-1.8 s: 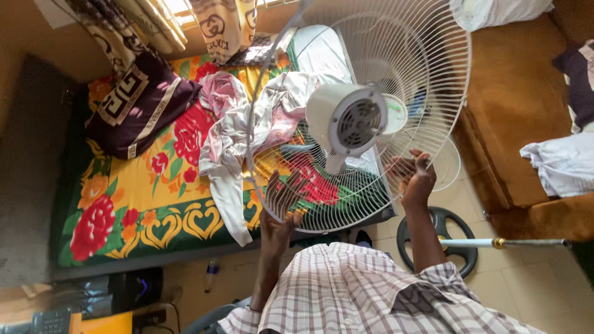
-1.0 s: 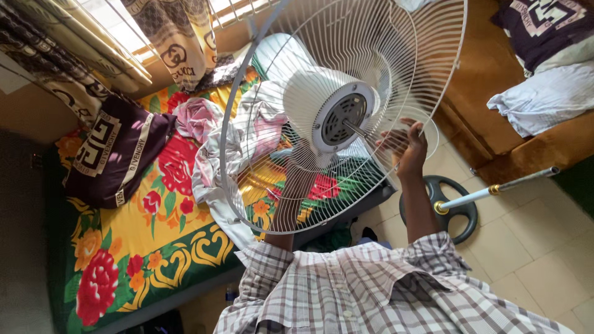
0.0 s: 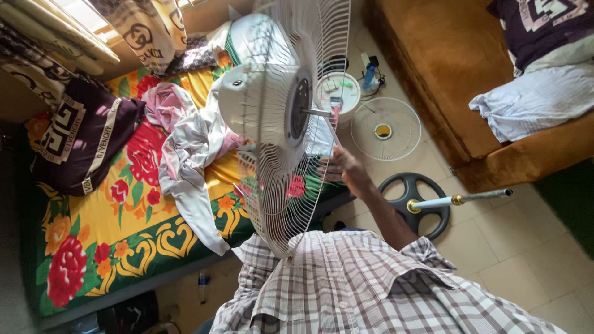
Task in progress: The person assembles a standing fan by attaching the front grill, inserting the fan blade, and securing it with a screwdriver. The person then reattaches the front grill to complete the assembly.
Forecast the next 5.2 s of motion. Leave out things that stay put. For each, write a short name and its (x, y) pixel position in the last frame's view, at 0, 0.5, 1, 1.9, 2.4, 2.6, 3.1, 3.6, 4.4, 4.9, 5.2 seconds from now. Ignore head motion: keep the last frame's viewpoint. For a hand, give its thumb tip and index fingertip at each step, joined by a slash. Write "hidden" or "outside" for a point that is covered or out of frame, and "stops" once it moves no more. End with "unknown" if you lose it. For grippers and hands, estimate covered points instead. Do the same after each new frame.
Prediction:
white fan motor head with rear wire grill: (283, 109) (297, 120) (327, 122) (325, 177) (335, 174) (339, 177) (364, 192) (400, 170) (497, 109) (512, 95) (508, 96)
left hand: (299, 157)/(297, 140) (294, 161)/(288, 146) (246, 130)/(279, 119) (282, 162)/(300, 162) (293, 163)/(309, 161) (298, 167)/(316, 165) (329, 180)/(346, 176) (364, 150)/(378, 150) (451, 78)/(452, 87) (463, 74)/(461, 85) (461, 82)/(449, 88)
right hand: (340, 152)/(330, 149) (345, 152)/(338, 144) (346, 162)/(343, 157) (367, 191)/(373, 184) (376, 210)/(377, 206) (381, 215)/(385, 211) (400, 232)/(406, 226) (432, 212)/(435, 207) (511, 144)/(501, 133) (559, 120)/(531, 110) (560, 115)/(524, 109)

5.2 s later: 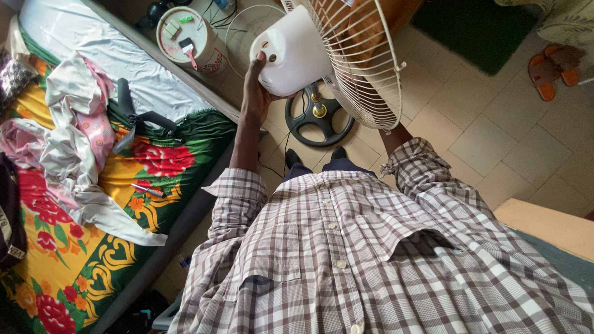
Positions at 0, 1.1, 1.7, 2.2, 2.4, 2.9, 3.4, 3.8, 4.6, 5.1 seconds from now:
white fan motor head with rear wire grill: (317, 48) (319, 60) (330, 54) (332, 49) (337, 43) (337, 39) (346, 37) (351, 48) (350, 55) (351, 59)
left hand: (261, 56)/(269, 55) (276, 61)/(278, 48) (279, 56)/(276, 47) (281, 51)/(278, 43) (286, 45)/(283, 39) (286, 43)/(287, 35) (289, 39)/(289, 32) (294, 48)/(293, 31) (295, 53)/(295, 37) (299, 68)/(296, 55)
right hand: (367, 55)/(338, 56) (354, 68)/(368, 62) (371, 54)/(381, 48) (371, 48)/(379, 44) (380, 51)/(390, 51) (386, 36)/(392, 35) (400, 17)/(405, 14) (416, 18)/(410, 17) (403, 46)/(406, 38) (402, 39)/(405, 33)

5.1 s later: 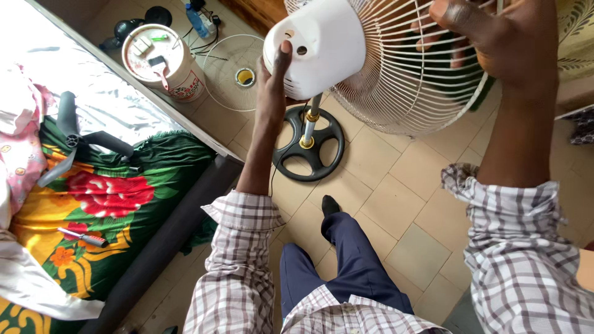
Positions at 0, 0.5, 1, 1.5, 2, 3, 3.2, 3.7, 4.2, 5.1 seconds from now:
white fan motor head with rear wire grill: (355, 45) (360, 50) (366, 78) (384, 102) (385, 94) (388, 80) (395, 70) (374, 46) (375, 51) (388, 54)
left hand: (282, 55)/(274, 50) (280, 62)/(272, 57) (287, 85)/(281, 74) (341, 145)/(285, 97) (348, 146)/(288, 104) (348, 119)/(308, 68) (357, 109)/(312, 62) (332, 93)/(281, 104) (332, 92)/(289, 110) (337, 103)/(304, 108)
right hand: (442, 0)/outside (460, 29)/(469, 1) (445, 124)/(457, 119) (466, 152)/(457, 139) (464, 150)/(453, 141) (533, 62)/(489, 59) outside outside outside outside

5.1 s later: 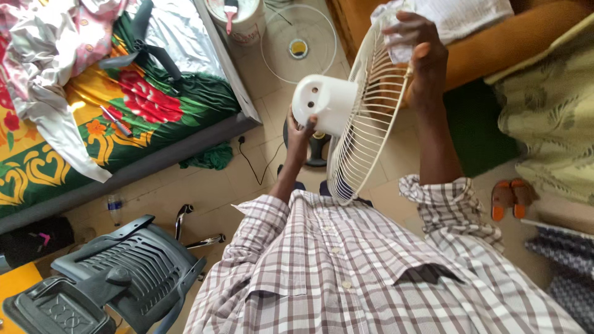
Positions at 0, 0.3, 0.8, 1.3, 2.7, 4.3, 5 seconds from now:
white fan motor head with rear wire grill: (351, 108) (342, 108) (317, 108) (316, 106) (356, 81) (309, 81) (329, 73)
left hand: (314, 117)/(299, 102) (309, 121)/(308, 111) (301, 120)/(307, 110) (300, 111)/(303, 106) (337, 83)/(323, 76) (263, 87)/(290, 83) (298, 71)/(307, 84)
right hand: (430, 51)/(393, 38) (404, 43)/(405, 30) (328, 125)/(328, 121) (329, 127)/(327, 127) (354, 89)/(343, 43) outside outside/(395, 2)

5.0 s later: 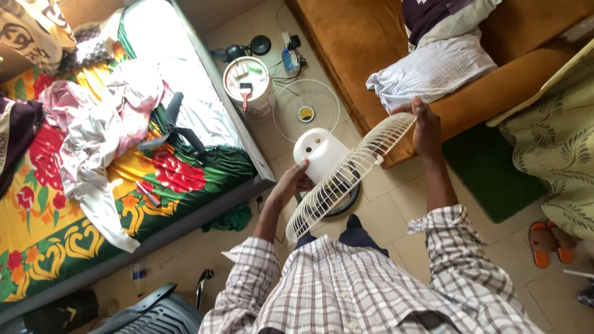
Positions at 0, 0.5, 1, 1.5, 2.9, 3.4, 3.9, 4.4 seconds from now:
white fan motor head with rear wire grill: (334, 167) (317, 166) (320, 161) (325, 157) (336, 175) (338, 177) (334, 175) (336, 172)
left hand: (303, 160)/(311, 168) (293, 157)/(294, 160) (309, 160)/(300, 156) (314, 160)/(305, 155) (342, 196)/(336, 191) (342, 194)/(338, 191) (337, 190)/(334, 188) (342, 190)/(341, 187)
right hand: (421, 100)/(398, 114) (395, 117)/(389, 117) (334, 145)/(332, 130) (333, 149)/(327, 123) (339, 164)/(331, 128) (338, 167)/(327, 125) (331, 169)/(318, 132) (333, 158)/(319, 133)

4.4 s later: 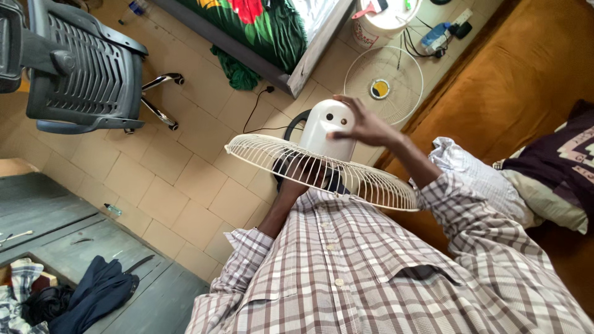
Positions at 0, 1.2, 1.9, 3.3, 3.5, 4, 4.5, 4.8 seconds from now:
white fan motor head with rear wire grill: (325, 150) (325, 150) (327, 147) (350, 127) (351, 120) (350, 124) (345, 121) (335, 125)
left hand: (319, 170)/(320, 166) (316, 168)/(316, 166) (319, 166)/(317, 160) (348, 137)/(348, 146) (345, 128)/(347, 135) (345, 136)/(348, 138) (338, 140)/(344, 142) (327, 146)/(330, 147)
right hand: (332, 135)/(337, 100) (342, 109)/(333, 99) (346, 124)/(348, 100) (357, 139)/(351, 134) (357, 136)/(351, 133) (355, 137)/(349, 138) (364, 130)/(360, 129) (363, 122)/(359, 117)

